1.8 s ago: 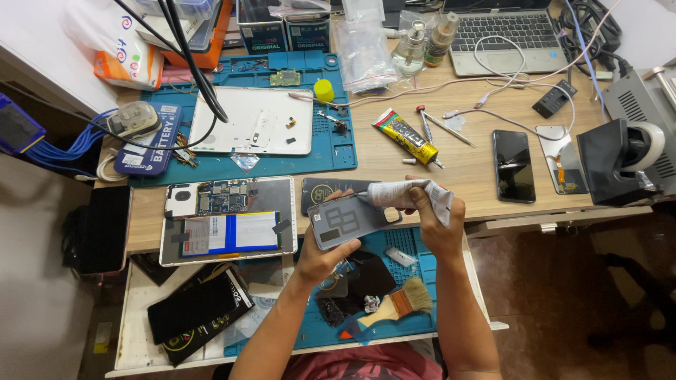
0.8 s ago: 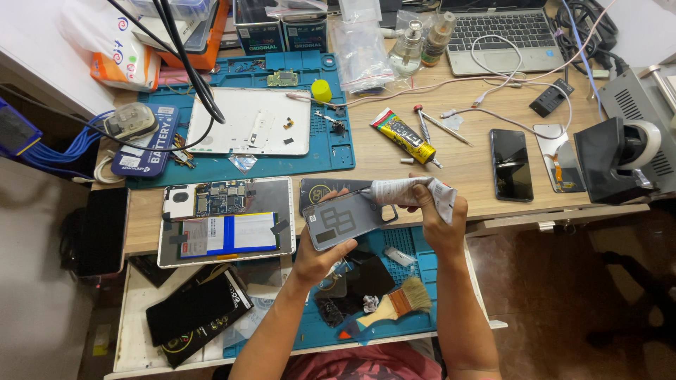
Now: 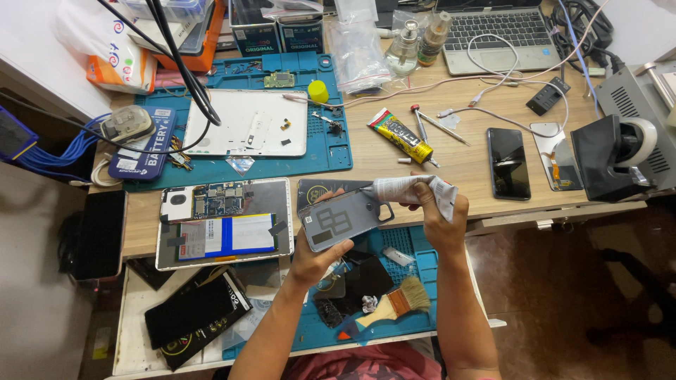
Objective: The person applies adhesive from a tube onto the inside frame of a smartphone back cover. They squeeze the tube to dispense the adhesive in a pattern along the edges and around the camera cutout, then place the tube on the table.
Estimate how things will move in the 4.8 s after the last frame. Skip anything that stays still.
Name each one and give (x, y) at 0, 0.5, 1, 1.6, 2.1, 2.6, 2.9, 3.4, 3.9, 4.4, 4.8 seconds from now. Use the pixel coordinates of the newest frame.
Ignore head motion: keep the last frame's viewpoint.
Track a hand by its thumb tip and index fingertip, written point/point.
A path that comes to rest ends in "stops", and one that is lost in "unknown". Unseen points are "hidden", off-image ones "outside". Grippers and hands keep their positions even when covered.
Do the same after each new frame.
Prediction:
left hand: (352, 242)/(331, 195) (352, 242)/(331, 195) (352, 242)/(331, 195) (352, 243)/(329, 196) (349, 244)/(327, 196) (346, 243)/(323, 196) (346, 242)/(321, 194) (340, 238)/(314, 191) stops
right hand: (412, 179)/(407, 196) (416, 180)/(409, 195) (422, 178)/(416, 177) (426, 177)/(420, 180) stops

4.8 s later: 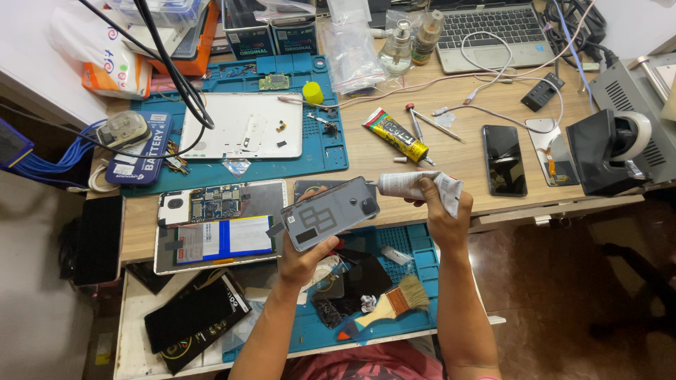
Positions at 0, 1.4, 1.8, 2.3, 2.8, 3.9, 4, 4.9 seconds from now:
gray smartphone back cover: (330, 213) (323, 212) (322, 211) (320, 209) (317, 209) (313, 207) stops
left hand: (335, 236)/(308, 192) (330, 234)/(302, 189) (329, 234)/(301, 188) (327, 233)/(299, 188) (324, 233)/(295, 189) (319, 231)/(282, 191) (323, 228)/(292, 186) (321, 225)/(286, 186)
right hand: (422, 177)/(416, 183) (419, 178)/(413, 187) (415, 178)/(410, 192) (415, 177)/(408, 193) (416, 182)/(410, 196) (419, 180)/(412, 196) (416, 181)/(410, 196) (425, 181)/(418, 183)

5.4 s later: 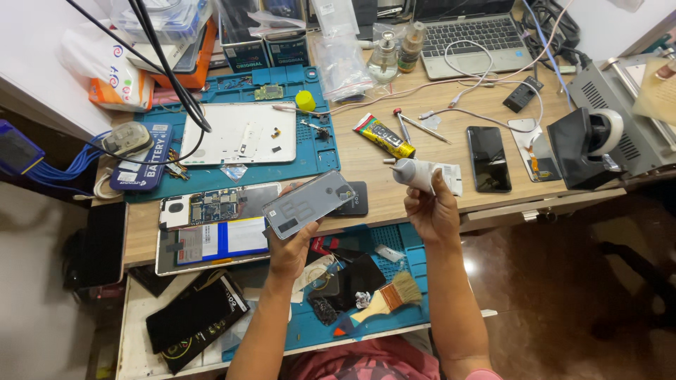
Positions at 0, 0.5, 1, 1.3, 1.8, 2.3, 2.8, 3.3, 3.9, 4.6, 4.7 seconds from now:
gray smartphone back cover: (309, 205) (377, 220) (416, 206) (426, 194) stops
white adhesive tube: (427, 176) (505, 223) (519, 277) (505, 271) (368, 279) (291, 239) (286, 237) (304, 253) (311, 248) stops
small tube cap: (389, 160) (389, 160) (389, 160) (389, 160) (389, 160) (374, 176) (357, 195) (332, 221) (344, 225) stops
left hand: (318, 223)/(285, 189) (398, 241)/(362, 207) (454, 238)/(436, 225) (450, 249)/(436, 244) (354, 274)/(359, 252) (305, 240)/(313, 242) (293, 243)/(301, 235) (309, 264)/(309, 242) (327, 258)/(311, 236) stops
right hand: (439, 170)/(422, 172) (517, 221)/(501, 211) (531, 274)/(518, 273) (518, 269)/(503, 267) (368, 308)/(367, 284) (390, 170)/(383, 165) (376, 169)/(371, 166) (332, 221)/(326, 204) (350, 224)/(349, 216) (346, 228)/(346, 220) (345, 229)/(346, 221)

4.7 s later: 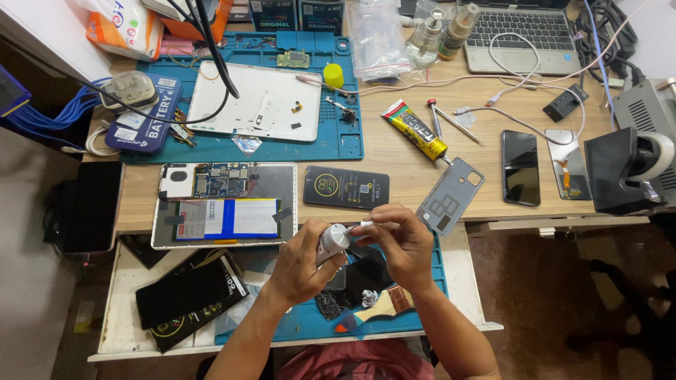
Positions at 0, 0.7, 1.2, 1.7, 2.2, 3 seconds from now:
white adhesive tube: (332, 243) (331, 245) (332, 247) (334, 251) (334, 260) (299, 287)
small tube cap: (367, 224) (366, 226) (367, 228) hidden hidden (345, 265)
left hand: (345, 257)/(333, 231) (344, 257)/(333, 232) (343, 259)/(334, 234) (350, 262)/(338, 235) (347, 272)/(336, 243) (275, 299)/(279, 299)
right hand: (372, 227)/(374, 219) (370, 230)/(373, 224) (372, 231)/(373, 224) (356, 232)/(362, 237) (356, 243)/(368, 250) (365, 242)/(374, 224)

